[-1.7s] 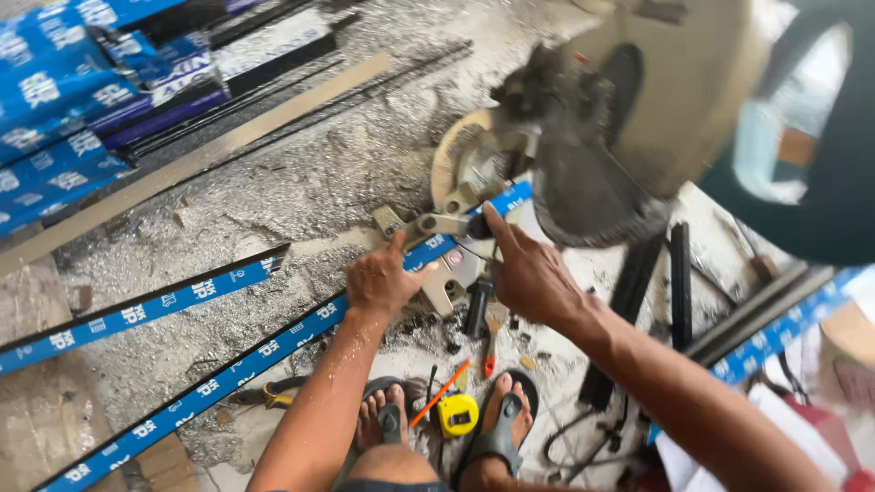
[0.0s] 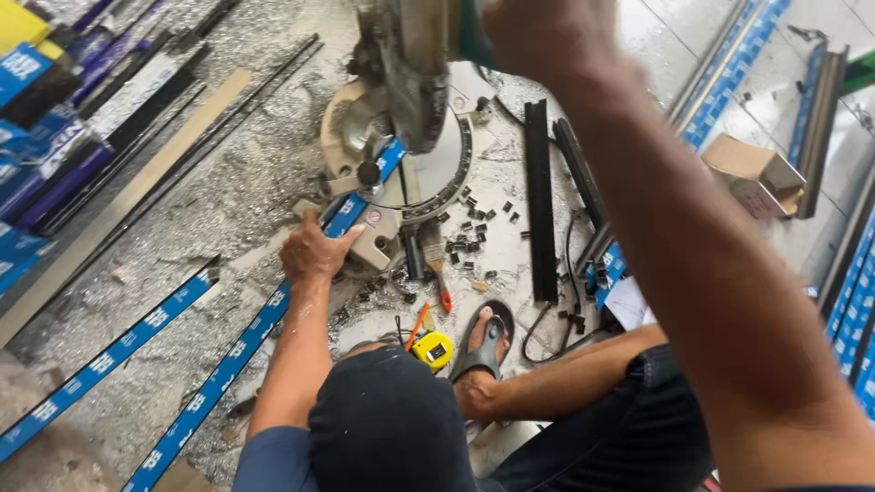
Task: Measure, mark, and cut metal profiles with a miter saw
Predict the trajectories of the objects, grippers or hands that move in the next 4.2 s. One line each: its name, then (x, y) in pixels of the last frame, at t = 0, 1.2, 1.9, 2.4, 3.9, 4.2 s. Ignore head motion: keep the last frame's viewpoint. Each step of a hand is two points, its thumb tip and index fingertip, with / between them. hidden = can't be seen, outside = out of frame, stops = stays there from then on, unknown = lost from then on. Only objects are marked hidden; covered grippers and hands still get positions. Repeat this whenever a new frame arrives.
long black profile with blue film: (268, 317) (266, 324) (278, 305) (280, 302) (260, 330) (261, 328)
miter saw head with teal handle: (431, 48) (457, 108) (461, 101) (472, 106) (458, 144) (455, 150)
right hand: (523, 14)/(517, 20) (474, 181)/(512, 108) (474, 192)/(505, 132) (480, 191)/(517, 128) (463, 217)/(488, 180) (463, 219)/(487, 184)

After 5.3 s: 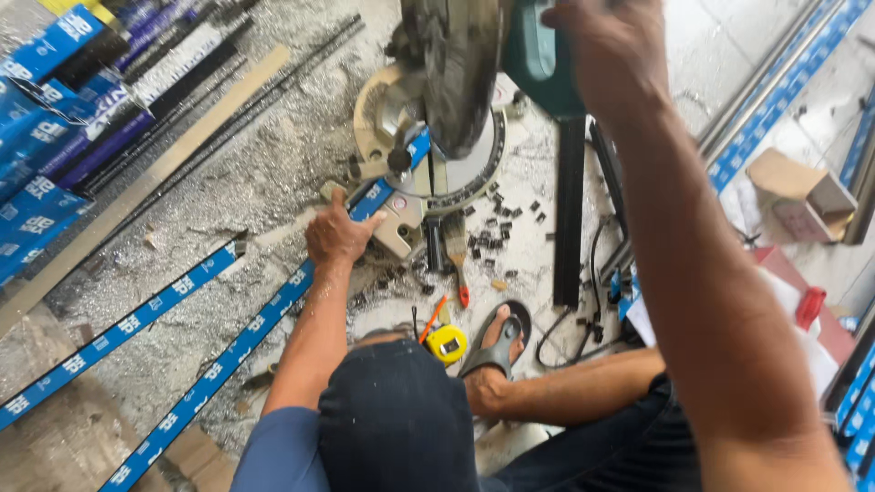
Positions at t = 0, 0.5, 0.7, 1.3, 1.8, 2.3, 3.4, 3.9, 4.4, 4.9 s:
long black profile with blue film: (272, 309) (283, 280) (292, 272) (298, 272) (250, 339) (248, 339) (229, 342) (274, 302) (286, 287) (289, 279)
miter saw head with teal handle: hidden outside outside outside (526, 42) (479, 91) (468, 106) (497, 57) (507, 32) outside

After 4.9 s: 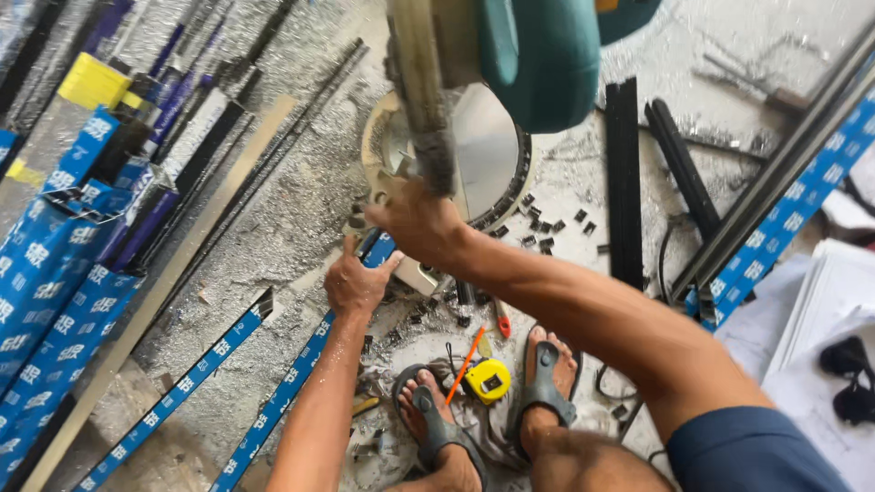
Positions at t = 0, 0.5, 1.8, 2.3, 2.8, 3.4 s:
long black profile with blue film: (314, 344) (428, 253) hidden (468, 196) (435, 233) (385, 300)
orange pencil: (465, 365) (465, 365) (465, 365) (465, 365) (465, 365) (449, 379)
left hand: (397, 256)/(358, 242) (408, 302)/(385, 281) unknown
right hand: (391, 219)/(392, 222) (409, 298)/(390, 286) (700, 17)/outside (487, 168)/(465, 128) (497, 176)/(479, 131) (484, 351)/(454, 352)

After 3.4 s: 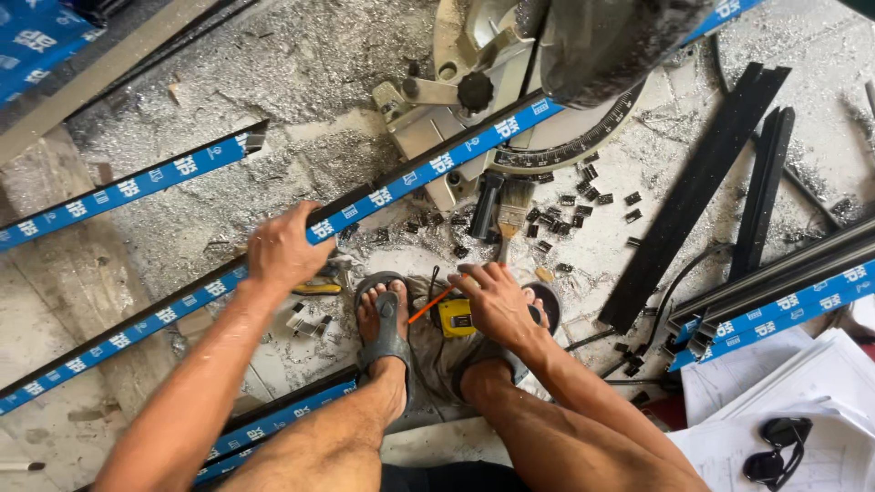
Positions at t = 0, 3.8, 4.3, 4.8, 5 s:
long black profile with blue film: (390, 193) (358, 208) stops
yellow tape measure: (458, 317) hidden (316, 314) (321, 295) (324, 293)
orange pencil: (431, 303) outside outside (692, 165) (628, 207)
right hand: (478, 292)/(449, 280) outside (784, 61)/(795, 49) (689, 131)/(615, 139) (567, 165)/(532, 168)

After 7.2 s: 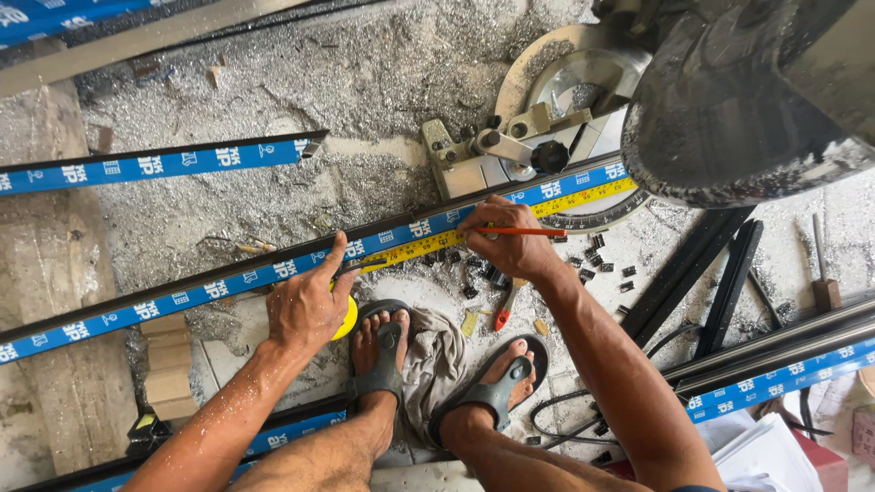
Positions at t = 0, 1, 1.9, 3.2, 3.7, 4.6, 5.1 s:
long black profile with blue film: (369, 243) (369, 243) (369, 243) (369, 243) (369, 243) (371, 232) (364, 215)
yellow tape measure: (342, 317) (341, 317) (338, 317) (454, 361) (460, 342) stops
orange pencil: (515, 231) (513, 231) (549, 240) (529, 367) (486, 351) (471, 335) (471, 332)
left hand: (352, 275)/(343, 234) (354, 272)/(344, 236) (352, 275)/(344, 238) (510, 333)/(489, 319) (468, 274)/(463, 249) (485, 181)/(443, 167) (493, 191)/(453, 141)
right hand: (466, 232)/(460, 230) (467, 234)/(465, 231) (491, 216)/(481, 211) (500, 359)/(486, 350) (466, 353)/(472, 324) (482, 353)/(489, 316) (485, 355)/(493, 324)

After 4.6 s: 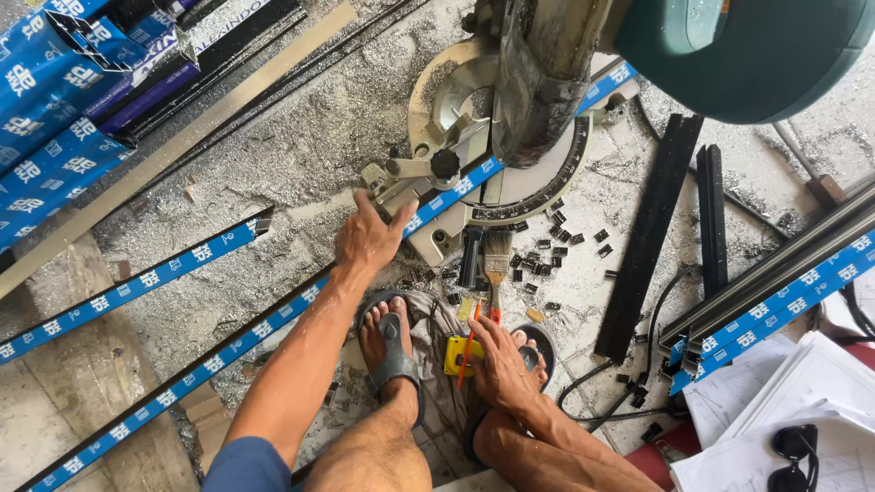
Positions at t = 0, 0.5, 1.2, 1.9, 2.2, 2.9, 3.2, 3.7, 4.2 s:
long black profile with blue film: (325, 280) (313, 268) (303, 269) (311, 258) (316, 259) (314, 257) (310, 262) (306, 271) (305, 268)
miter saw head with teal handle: (629, 61) (629, 61) outside (571, 94) (576, 95) (575, 98) (572, 94) (598, 9) (629, 10)
left hand: (408, 205)/(377, 205) (418, 211)/(373, 181) (410, 209)/(382, 184) (405, 197)/(382, 175) (408, 200)/(387, 176) (406, 200)/(384, 175) (410, 201)/(383, 181) stops
right hand: (477, 360)/(470, 323) (476, 361)/(472, 328) outside (543, 190)/(602, 114) (549, 198)/(611, 120) (551, 199)/(613, 126) (542, 186)/(626, 110) outside (456, 213)/(464, 214)

